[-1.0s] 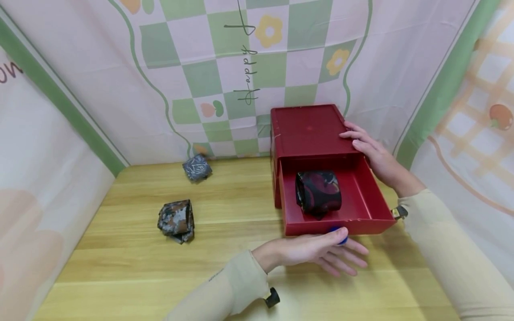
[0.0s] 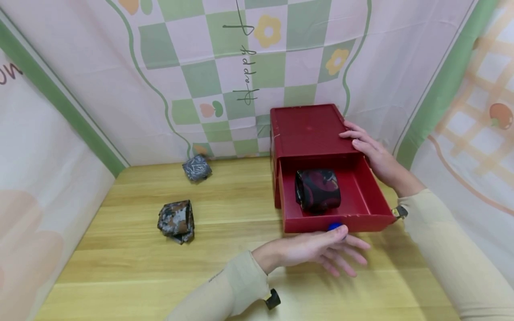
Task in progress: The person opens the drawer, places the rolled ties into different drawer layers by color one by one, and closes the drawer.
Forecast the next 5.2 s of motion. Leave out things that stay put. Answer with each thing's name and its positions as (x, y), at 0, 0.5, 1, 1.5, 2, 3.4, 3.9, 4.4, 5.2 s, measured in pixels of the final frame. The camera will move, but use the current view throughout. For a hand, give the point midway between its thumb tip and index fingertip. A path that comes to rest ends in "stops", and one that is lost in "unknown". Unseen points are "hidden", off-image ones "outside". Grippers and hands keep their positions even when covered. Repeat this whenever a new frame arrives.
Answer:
red plastic drawer with blue knob: (337, 212) (334, 206) (331, 197) (329, 190) (325, 181) (319, 162) stops
left hand: (369, 239) (365, 228) (362, 217) (360, 210) (353, 198) (345, 175) (345, 174) (345, 177) (332, 198)

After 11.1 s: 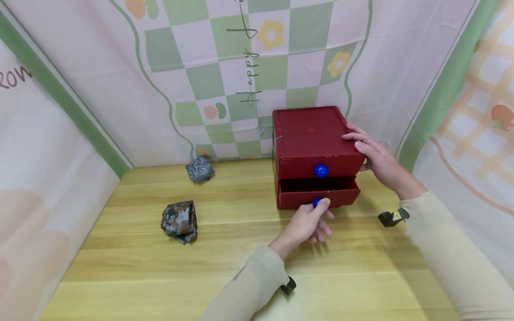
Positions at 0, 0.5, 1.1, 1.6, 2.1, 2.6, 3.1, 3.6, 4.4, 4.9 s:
red plastic drawer with blue knob: (318, 194) (319, 195) (321, 199) (321, 204) (323, 208) (324, 212) (324, 214) stops
left hand: (341, 209) (342, 212) (343, 220) (346, 230) (349, 240) (349, 248) (349, 253) (350, 257) unknown

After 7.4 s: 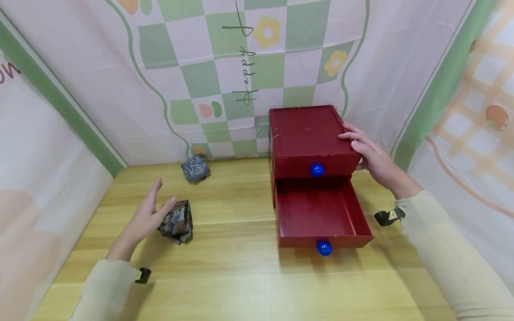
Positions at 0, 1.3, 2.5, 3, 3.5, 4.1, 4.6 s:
left hand: (178, 186) (184, 212) (183, 212) stops

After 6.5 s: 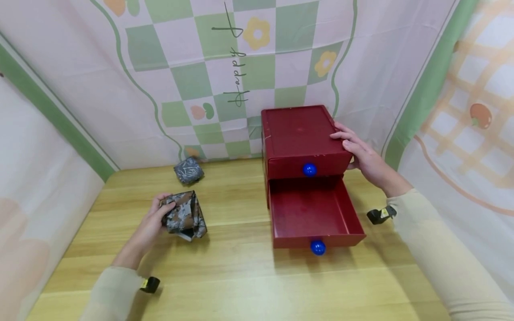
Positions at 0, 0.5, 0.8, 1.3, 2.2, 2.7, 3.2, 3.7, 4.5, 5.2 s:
rolled gray and brown floral tie: (184, 214) (191, 211) (197, 209) (208, 206) (232, 210) (243, 207) (253, 202) (271, 199) (298, 201) (310, 204)
left hand: (183, 198) (190, 195) (197, 192) (208, 188) (234, 189) (245, 184) (254, 176) (273, 172) (305, 179) (321, 189)

